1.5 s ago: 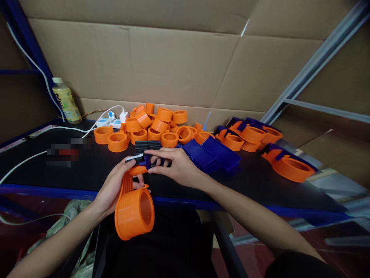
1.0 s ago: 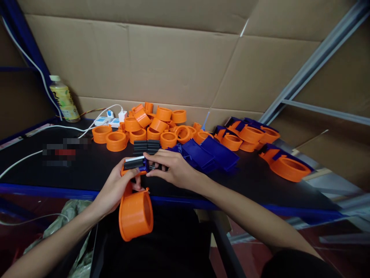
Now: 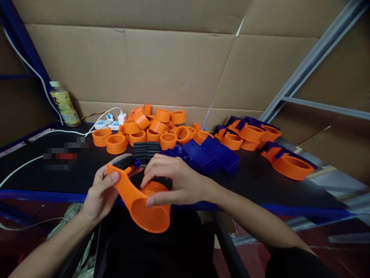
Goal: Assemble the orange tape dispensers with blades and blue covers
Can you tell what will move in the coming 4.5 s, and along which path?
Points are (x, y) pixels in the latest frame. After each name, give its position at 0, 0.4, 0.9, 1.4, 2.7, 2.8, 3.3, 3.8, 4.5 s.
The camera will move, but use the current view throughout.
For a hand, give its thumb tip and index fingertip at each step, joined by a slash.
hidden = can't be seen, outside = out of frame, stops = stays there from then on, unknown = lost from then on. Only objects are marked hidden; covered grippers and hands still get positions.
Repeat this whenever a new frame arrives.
orange tape dispenser body: (143, 202) (139, 185) (141, 199) (148, 208) (154, 190) (154, 188) (156, 192) (157, 192) (146, 207)
small blue side cap: (136, 164) (126, 169) (111, 177) (122, 181) (125, 171) (124, 173) (127, 173) (127, 174) (139, 229)
blue dispenser cover: (223, 154) (223, 154) (217, 150) (212, 148) (163, 166) (163, 166) (161, 170) (159, 172) (173, 210)
left hand: (120, 171)/(125, 157) (110, 163)/(124, 153) (114, 179)/(129, 160) (127, 181)/(137, 165) (138, 172)/(136, 157) (137, 172)/(135, 157) (137, 173)/(136, 163) (140, 176)/(134, 165) (153, 232)/(144, 183)
right hand: (147, 198)/(146, 188) (149, 178)/(146, 175) (198, 141)/(204, 145) (208, 153)/(213, 155) (181, 174)/(180, 180) (183, 175)/(181, 178) (179, 179)/(177, 183) (179, 182)/(177, 182) (172, 195)/(166, 184)

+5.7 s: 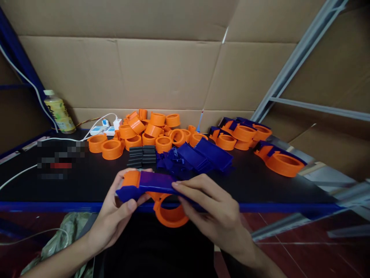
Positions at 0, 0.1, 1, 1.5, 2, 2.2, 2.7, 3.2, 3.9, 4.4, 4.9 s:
orange tape dispenser body: (165, 203) (187, 198) (260, 164) stops
small blue side cap: (127, 194) (151, 189) hidden hidden hidden hidden hidden hidden hidden hidden hidden
blue dispenser cover: (159, 183) (182, 178) (266, 152) stops
orange tape dispenser body: (197, 138) (197, 138) (197, 138) (197, 138) (205, 123) (206, 105) (133, 206) (117, 225) (134, 219) (132, 220) (130, 219)
serrated metal blade: (144, 171) (144, 171) (144, 171) (144, 171) (144, 171) (144, 171) (144, 171) (147, 172) (148, 162) (138, 168) (137, 167)
left hand: (136, 192)/(137, 171) (140, 201)/(146, 173) (142, 190)/(148, 191) (143, 191)/(150, 192) (143, 191)/(150, 187) (139, 185)/(146, 169) (128, 178)/(136, 163) (123, 179)/(141, 181) (136, 178)/(141, 170) stops
right hand: (186, 198)/(173, 187) (204, 188)/(196, 177) unknown

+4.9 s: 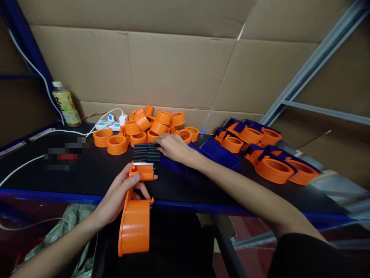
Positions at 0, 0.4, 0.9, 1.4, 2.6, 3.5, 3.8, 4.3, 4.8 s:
orange tape dispenser body: (135, 215) (136, 215) (146, 205) (131, 210) (135, 215) (129, 227) (134, 230) (139, 232) (148, 231)
serrated metal blade: (143, 164) (143, 164) (137, 160) (131, 159) (133, 164) (141, 167) (139, 168) (137, 173) (141, 171)
black roller: (154, 145) (154, 144) (141, 164) (133, 165) (135, 170) (143, 173) (142, 174) (137, 180) (143, 178)
small blue side cap: hidden hidden hidden hidden (154, 168) (154, 175) (153, 177) (152, 183) (157, 179)
left hand: (142, 172)/(146, 166) (141, 173)/(147, 167) (142, 171)/(144, 162) (133, 165)/(143, 172) (136, 167)/(144, 165) (139, 170)/(153, 184) (141, 172)/(150, 182) (147, 184)/(145, 179) (131, 184)/(145, 166)
right hand: (159, 146)/(159, 145) (160, 145)/(157, 142) (152, 164)/(146, 161) (156, 167)/(145, 169) (159, 164)/(158, 167) (158, 180)/(151, 164) (155, 185)/(149, 168) (157, 191)/(149, 175) (163, 188)/(155, 175)

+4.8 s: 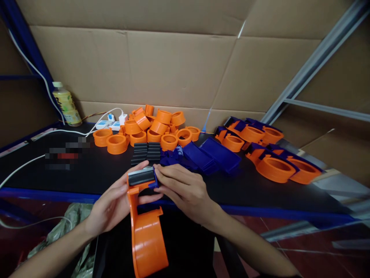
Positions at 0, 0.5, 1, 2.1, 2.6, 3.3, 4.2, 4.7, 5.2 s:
orange tape dispenser body: (146, 231) (140, 223) (139, 228) (146, 221) (158, 211) (160, 209) (161, 204) (149, 203) (149, 229)
serrated metal blade: (140, 171) (129, 178) (113, 170) (126, 171) hidden hidden hidden (129, 192) (134, 227)
small blue side cap: (156, 178) (147, 180) (98, 190) (118, 189) (129, 178) (129, 183) (131, 183) (136, 211) (138, 258)
blue dispenser cover: (223, 155) (223, 155) (223, 155) (217, 147) (156, 183) (161, 181) (161, 179) (166, 204) (172, 232)
left hand: (130, 184)/(144, 165) (132, 198)/(136, 165) (89, 196)/(135, 162) (121, 192)/(144, 172) (142, 184)/(141, 170) (142, 183)/(140, 173) (145, 183)/(136, 176) (151, 212)/(146, 179) (154, 265)/(156, 200)
right hand: (161, 187)/(154, 175) (145, 237)/(149, 223) (148, 206)/(149, 219) (227, 143)/(226, 141) (180, 205)/(167, 196) (181, 197)/(172, 192) (181, 193)/(173, 185) (174, 205)/(163, 185) (168, 216)/(172, 210)

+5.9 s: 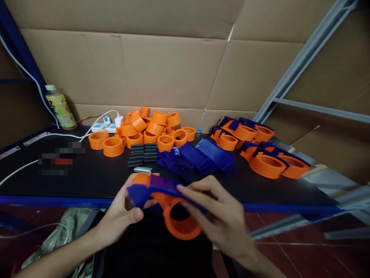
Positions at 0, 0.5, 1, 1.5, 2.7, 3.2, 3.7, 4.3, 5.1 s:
orange tape dispenser body: (175, 210) (252, 157) (250, 163) (243, 166) stops
small blue side cap: (138, 195) (237, 139) (235, 149) hidden hidden hidden hidden hidden hidden
blue dispenser cover: (168, 186) (261, 143) (258, 150) hidden hidden (250, 154) stops
orange tape dispenser body: (159, 118) (159, 118) (159, 118) (159, 118) (157, 113) (134, 186) (115, 217) (119, 218) (131, 214)
left hand: (141, 203)/(146, 174) (143, 188)/(152, 182) (146, 189)/(154, 188) (149, 194)/(156, 197) (150, 194)/(156, 199) (114, 170)/(129, 153) (115, 168)/(141, 168) (126, 171)/(143, 171) (137, 173)/(143, 169)
right hand: (191, 199)/(182, 186) (263, 146)/(270, 143) (257, 152)/(260, 151) unknown

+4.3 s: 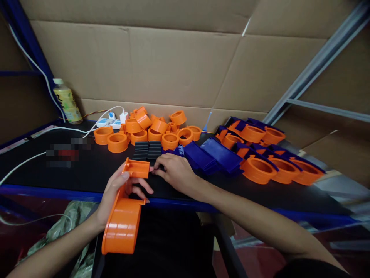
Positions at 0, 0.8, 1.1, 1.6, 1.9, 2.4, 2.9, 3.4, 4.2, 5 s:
orange tape dispenser body: (123, 215) (135, 211) (135, 210) (130, 210) (131, 210) (141, 200) (141, 203) (132, 205) (127, 210) (128, 210)
serrated metal blade: (153, 169) (145, 163) (145, 159) (139, 160) (138, 159) (130, 157) stops
black roller: (155, 143) (155, 143) (153, 144) (150, 145) (149, 146) (151, 150) (138, 161) (131, 162) (135, 164) (136, 163)
left hand: (131, 168)/(147, 168) (142, 170)/(148, 167) (140, 169)/(147, 164) (138, 169)/(144, 164) (139, 169)/(142, 165) (134, 165)/(135, 159) (137, 167)/(137, 161) (132, 164)/(139, 163) (131, 161)/(142, 167) (134, 162)/(143, 168)
right hand: (155, 170)/(157, 169) (152, 162)/(156, 162) (153, 159)/(158, 159) (143, 142)/(143, 140) (147, 147)/(147, 145) (158, 151)/(155, 146) (149, 165)/(150, 162) (147, 169)/(138, 165) (175, 166)/(169, 155) (172, 163)/(167, 150)

